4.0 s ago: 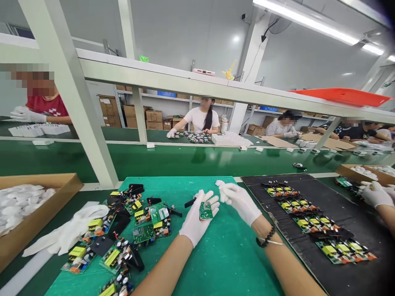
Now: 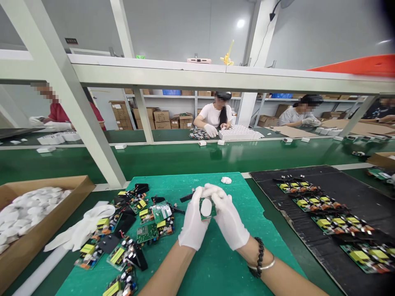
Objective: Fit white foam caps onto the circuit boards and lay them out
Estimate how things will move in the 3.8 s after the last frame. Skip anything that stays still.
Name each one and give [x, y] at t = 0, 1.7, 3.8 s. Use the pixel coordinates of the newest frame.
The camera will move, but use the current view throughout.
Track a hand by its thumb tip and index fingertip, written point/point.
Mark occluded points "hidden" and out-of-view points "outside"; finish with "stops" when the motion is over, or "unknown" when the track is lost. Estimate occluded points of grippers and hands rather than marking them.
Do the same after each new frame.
right hand: [212, 195]/[206, 197] [213, 194]/[205, 189] [212, 203]/[203, 202]

